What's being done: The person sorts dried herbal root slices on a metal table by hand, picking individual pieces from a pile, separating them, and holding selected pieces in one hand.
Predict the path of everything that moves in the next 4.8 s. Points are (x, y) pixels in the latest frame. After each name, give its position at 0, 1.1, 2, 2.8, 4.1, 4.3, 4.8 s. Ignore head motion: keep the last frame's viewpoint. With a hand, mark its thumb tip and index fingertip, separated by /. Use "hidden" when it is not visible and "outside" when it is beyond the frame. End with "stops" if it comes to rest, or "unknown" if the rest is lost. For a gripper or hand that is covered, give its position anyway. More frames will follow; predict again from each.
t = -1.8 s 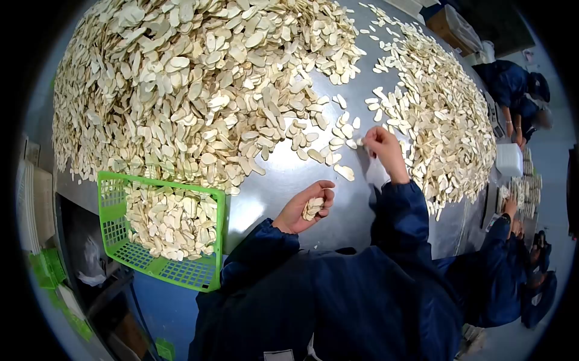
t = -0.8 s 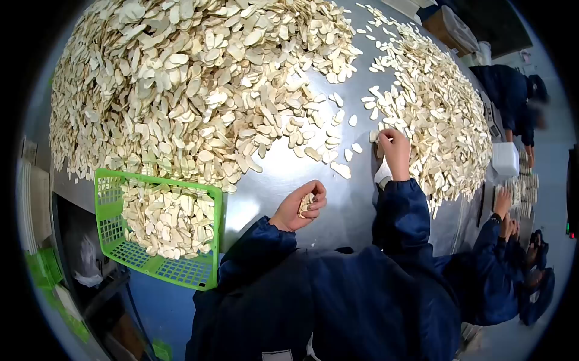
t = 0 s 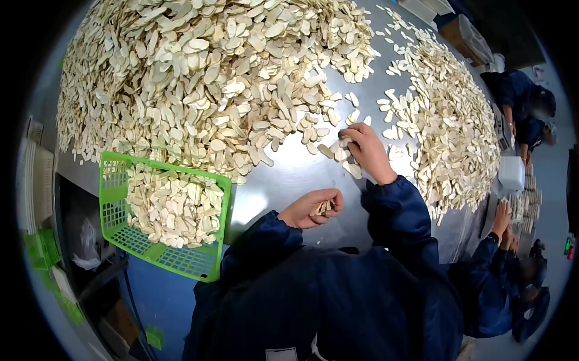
left hand: (335, 193)/(337, 203) (331, 191)/(337, 191) (324, 177)/(338, 187) (320, 170)/(346, 180) (326, 181)/(329, 194) (329, 185)/(328, 196) (330, 181)/(333, 193)
right hand: (350, 139)/(347, 133) (345, 132)/(349, 130) (348, 142)/(346, 139) (332, 155)/(330, 151) (327, 174)/(326, 164) (375, 149)/(376, 144) (344, 127)/(347, 125)

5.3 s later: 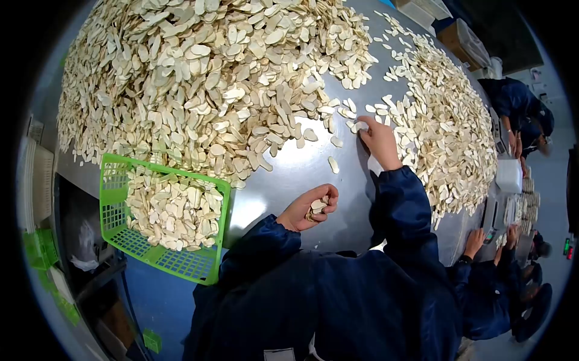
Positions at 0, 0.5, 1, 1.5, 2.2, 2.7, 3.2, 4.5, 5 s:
handful of dried root slices: (317, 208) (317, 208) (317, 207) (316, 208) (318, 208) (318, 207) (317, 207) (302, 198) (302, 198)
left hand: (327, 187)/(333, 197) (328, 188)/(333, 197) (327, 188)/(334, 196) (327, 188)/(332, 195) (328, 189)/(334, 196) (328, 188)/(334, 195) (327, 187)/(333, 195) (301, 175)/(306, 176) (303, 176)/(308, 177)
right hand: (360, 130)/(362, 124) (361, 124)/(365, 126) (337, 139)/(344, 138) (348, 118)/(350, 113) (353, 134)/(358, 135) (342, 128)/(342, 130) (341, 136)/(346, 132) (342, 142)/(342, 144) (326, 106)/(311, 99)

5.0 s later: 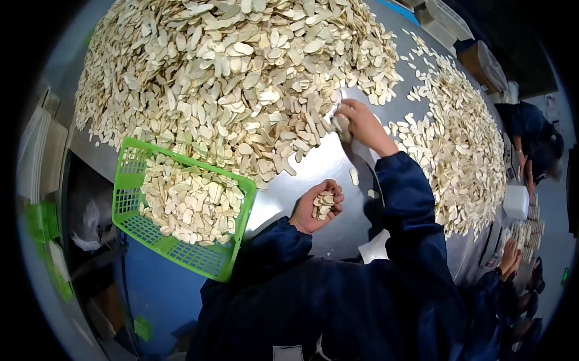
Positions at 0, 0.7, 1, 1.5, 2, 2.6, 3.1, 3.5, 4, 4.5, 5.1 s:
left hand: (326, 184)/(331, 186) (326, 185)/(335, 182) (322, 179)/(339, 172) (326, 185)/(331, 184) (327, 185)/(336, 184) (323, 182)/(335, 184) (323, 182)/(336, 185) (323, 182)/(336, 185) (323, 183)/(336, 185) (324, 182)/(339, 178) (324, 183)/(337, 182)
right hand: (353, 119)/(339, 111) (339, 137)/(343, 138) (351, 172)/(358, 171) (357, 174)/(363, 175) (362, 172)/(367, 173) (355, 171)/(361, 171) (375, 169)/(378, 170) (367, 168)/(376, 166) (380, 180)/(385, 178) (364, 181)/(367, 176) (388, 156)/(391, 149)

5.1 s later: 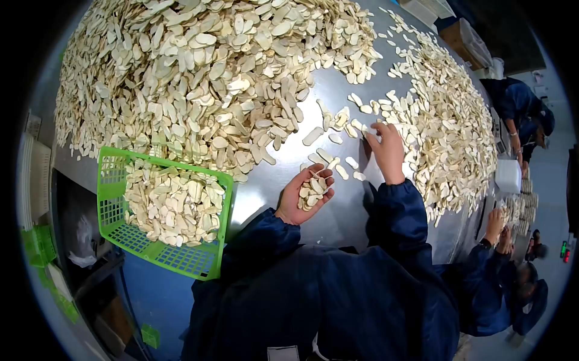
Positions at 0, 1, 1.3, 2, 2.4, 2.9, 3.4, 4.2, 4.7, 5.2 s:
handful of dried root slices: (312, 191) (312, 191) (312, 190) (314, 202) (316, 217) (314, 224) (316, 239) (320, 234) (326, 202) (318, 197)
left hand: (306, 169)/(319, 167) (306, 169)/(318, 168) (310, 167)/(323, 160) (317, 176)/(318, 192) (318, 193)/(319, 204) (318, 201)/(323, 211) (329, 225)/(325, 239) (329, 219)/(328, 231) (327, 180)/(338, 178) (319, 174)/(326, 176)
right hand: (371, 135)/(374, 128) (347, 114)/(343, 108) (342, 155)/(343, 150) (386, 110)/(391, 104) (352, 109)/(355, 108) (373, 149)/(374, 147) (300, 183)/(300, 176) (424, 157)/(426, 155) (411, 147)/(410, 146) (308, 129)/(310, 114)

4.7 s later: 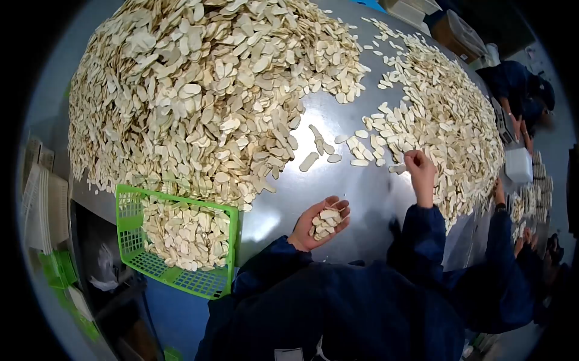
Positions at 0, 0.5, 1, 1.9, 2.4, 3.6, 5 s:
left hand: (324, 203)/(334, 199) (315, 198)/(321, 199) (317, 200)/(325, 201) (315, 198)/(326, 201) (315, 198)/(322, 201) (326, 205)/(335, 210) (325, 202)/(334, 208)
right hand: (407, 158)/(406, 157) (302, 155)/(301, 142) (417, 124)/(420, 116) (440, 220)/(410, 145) (422, 200)/(400, 195) (339, 167)/(336, 152) (354, 109)/(357, 109)

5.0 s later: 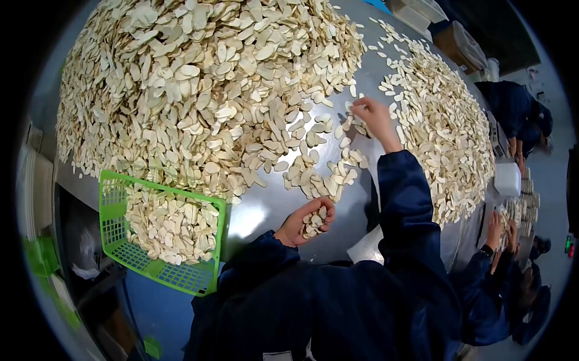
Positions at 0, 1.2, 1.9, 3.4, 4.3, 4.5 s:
handful of dried root slices: (314, 221) (315, 222) (308, 235) (309, 230) stops
left hand: (318, 201)/(327, 208) (317, 200)/(327, 205) (309, 214)/(319, 217) (307, 210)/(320, 212) (299, 205)/(315, 202) (301, 205)/(318, 202)
right hand: (354, 108)/(357, 108) (389, 131)/(379, 129) (368, 141)/(369, 133) (356, 167)/(357, 163) (339, 204)/(342, 205) (350, 197)/(351, 195)

